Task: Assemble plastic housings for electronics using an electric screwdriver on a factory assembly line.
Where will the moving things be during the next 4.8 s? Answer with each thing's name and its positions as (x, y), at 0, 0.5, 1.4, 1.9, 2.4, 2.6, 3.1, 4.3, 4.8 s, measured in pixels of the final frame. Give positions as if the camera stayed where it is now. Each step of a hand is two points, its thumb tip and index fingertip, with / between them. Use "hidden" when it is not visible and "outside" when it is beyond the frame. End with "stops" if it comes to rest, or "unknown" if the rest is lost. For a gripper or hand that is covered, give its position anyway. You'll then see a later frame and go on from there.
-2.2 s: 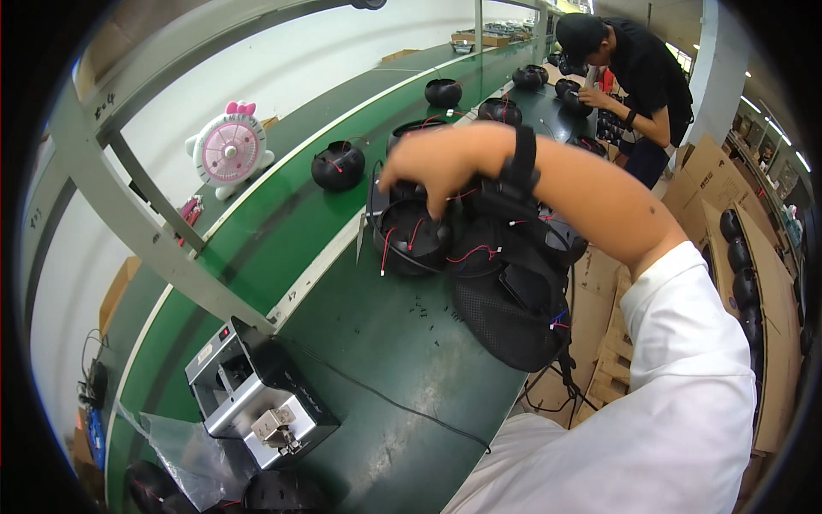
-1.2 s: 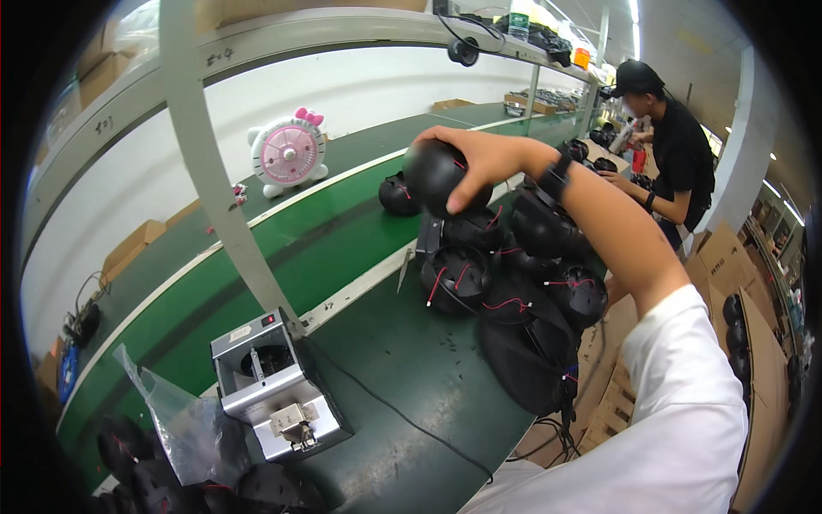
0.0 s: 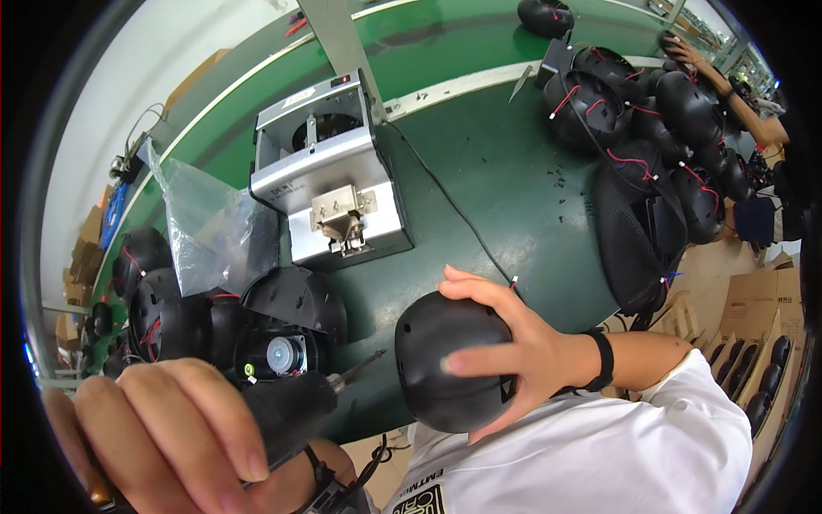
black and orange electric screwdriver: (225, 450) (280, 428) (145, 242) (159, 253) (424, 302) (411, 318) (283, 362) (273, 430) (294, 415)
round black plastic housing: (456, 361) (448, 373) (435, 342) (434, 340) (426, 352) (429, 335) (451, 347) (398, 351) (401, 348)
right hand: (480, 431)/(444, 357) (467, 437)/(437, 406) (456, 417)/(428, 288) (458, 410)/(435, 264) (446, 413)/(431, 262) (444, 409)/(429, 261) (453, 413)/(430, 256) (413, 422)/(403, 283) (414, 417)/(414, 280)

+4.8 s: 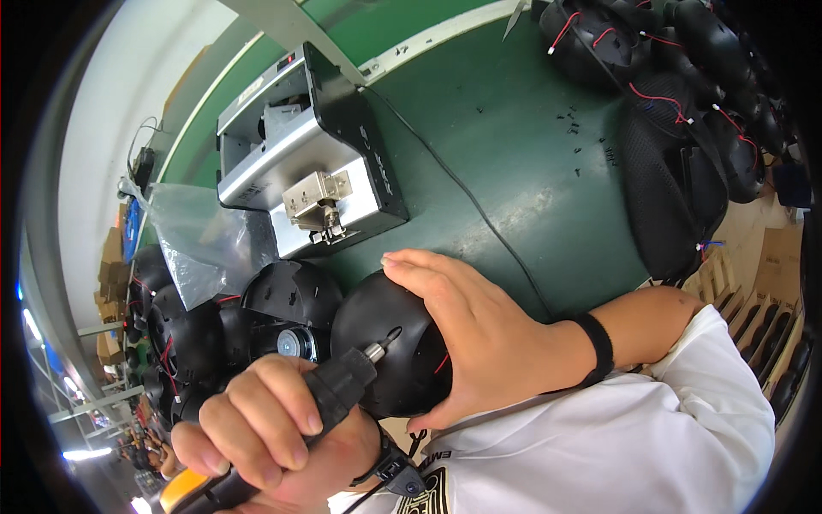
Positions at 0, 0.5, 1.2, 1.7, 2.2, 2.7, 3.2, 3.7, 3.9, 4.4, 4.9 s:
black and orange electric screwdriver: (270, 437) (139, 464) (125, 340) (189, 296) (198, 330) (167, 162) (134, 326) (184, 389) (288, 400) hidden hidden
round black plastic housing: (393, 343) (428, 340) (420, 302) (407, 303) (409, 301) (420, 288) (422, 289) (421, 307) (429, 310) outside outside
right hand: (418, 407)/(396, 271) (445, 397)/(427, 245) (450, 374)/(389, 254) (424, 367)/(369, 254) (425, 371)/(374, 263) (441, 360)/(393, 223) (449, 358)/(395, 217) (442, 379)/(381, 269) (452, 377)/(384, 274) (444, 70)/(368, 3) outside

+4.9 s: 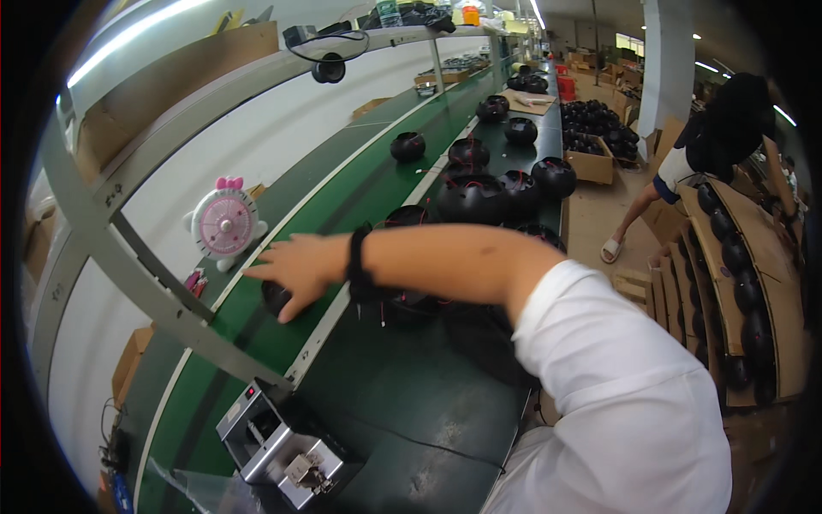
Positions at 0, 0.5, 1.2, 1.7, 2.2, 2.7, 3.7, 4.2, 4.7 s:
black and orange electric screwdriver: hidden hidden (215, 466) outside outside outside outside outside outside
round black plastic housing: (471, 199) (468, 205) (413, 484) (391, 493) (379, 498) (376, 493) (389, 500) (388, 509) (381, 503)
left hand: outside outside (175, 506)/(217, 444) unknown
right hand: (296, 316)/(252, 268) (491, 217)/(435, 183) (456, 495)/(380, 448) outside/(364, 453) outside/(361, 457) outside/(358, 451) outside/(358, 471) outside/(358, 475) outside/(364, 465)

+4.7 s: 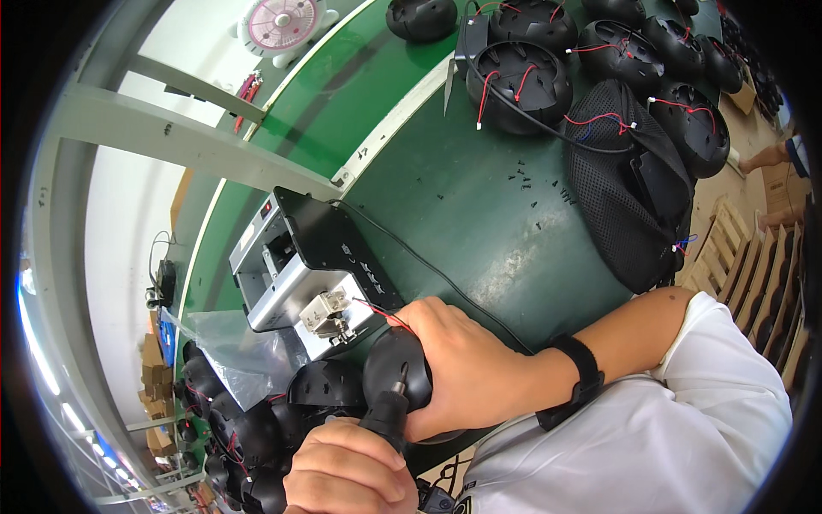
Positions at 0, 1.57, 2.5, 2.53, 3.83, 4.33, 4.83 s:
black and orange electric screwdriver: (366, 456) (219, 444) (175, 417) (165, 401) (271, 355) (212, 467) (233, 468)
round black plastic housing: (408, 379) (417, 357) (434, 357) (435, 360) (439, 361) (433, 323) (351, 57)
left hand: outside (123, 470)/(164, 411) (115, 454)/(150, 369) (106, 465)/(136, 354) (201, 348)/(263, 343) outside/(160, 486) outside/(305, 508)
right hand: (403, 422)/(404, 323) (452, 410)/(369, 342) (461, 411)/(384, 330) (459, 409)/(385, 324) (471, 411)/(394, 369) (493, 384)/(367, 361) (362, 102)/(323, 87)

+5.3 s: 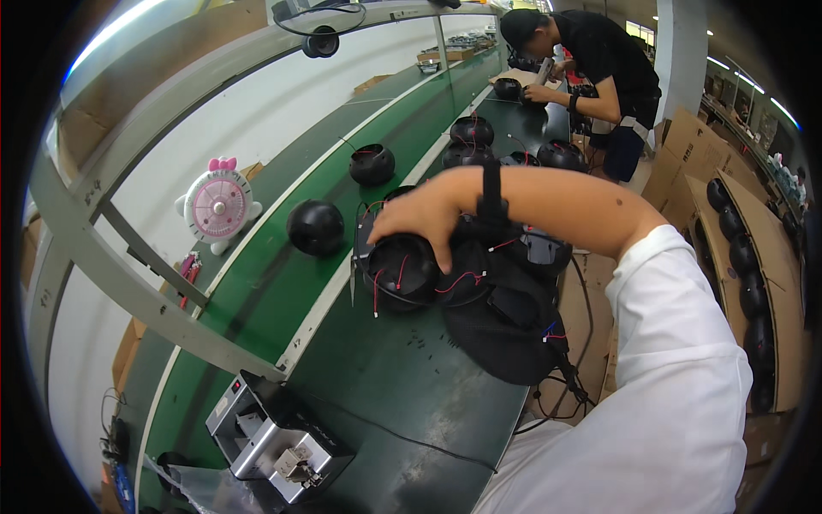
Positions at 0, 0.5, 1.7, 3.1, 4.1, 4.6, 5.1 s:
black and orange electric screwdriver: outside outside outside (207, 484) (262, 508) outside (200, 467)
round black plastic housing: (403, 271) (404, 269) (381, 492) (368, 492) (348, 485) (350, 504) (374, 484)
right hand: (449, 266)/(373, 245) (440, 275)/(368, 248) outside/(360, 448) outside/(352, 456) outside/(346, 468) outside/(352, 468) outside/(348, 464)

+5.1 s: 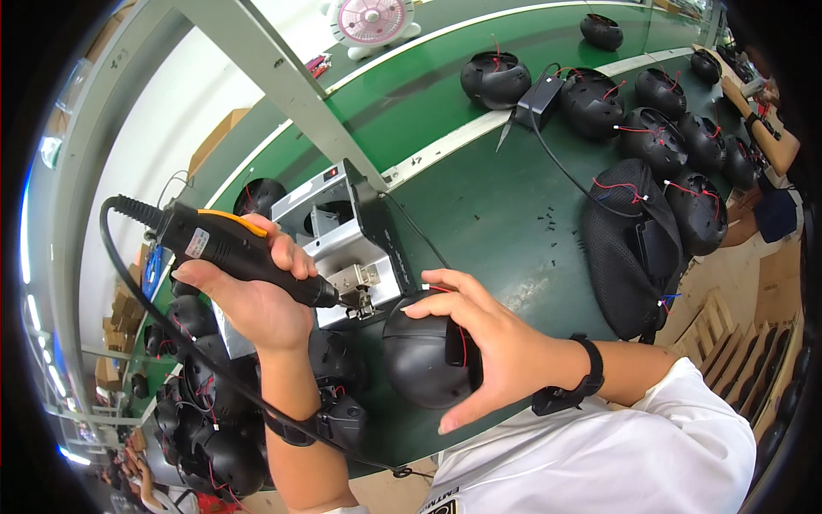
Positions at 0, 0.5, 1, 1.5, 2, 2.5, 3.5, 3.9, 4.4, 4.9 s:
black and orange electric screwdriver: (238, 251) (245, 374) (324, 415) (396, 412) (213, 249) (238, 284) (277, 329) hidden hidden hidden
round black plastic housing: (433, 350) (423, 351) (449, 340) (471, 340) (442, 335) (445, 329) (480, 366) (526, 343) (442, 83) (465, 71)
round black plastic housing: (259, 202) (259, 202) (259, 202) (259, 202) (259, 202) (259, 202) (259, 202) (259, 202) (259, 202) (298, 148)
left hand: (172, 275)/(266, 221) (111, 383)/(216, 322) (241, 493)/(357, 426) (225, 513)/(402, 502) (127, 296)/(235, 209) (148, 305)/(259, 243) (182, 338)/(299, 350) (154, 466)/(186, 426) (251, 475)/(295, 452) (283, 480)/(291, 459)
right hand: (443, 409)/(419, 312) (443, 408)/(403, 309) (440, 419)/(398, 329) (439, 420)/(404, 324) (452, 394)/(432, 286) (456, 384)/(437, 275) (444, 414)/(407, 338) (453, 409)/(383, 323) (451, 123)/(424, 100) (330, 169)/(340, 144)

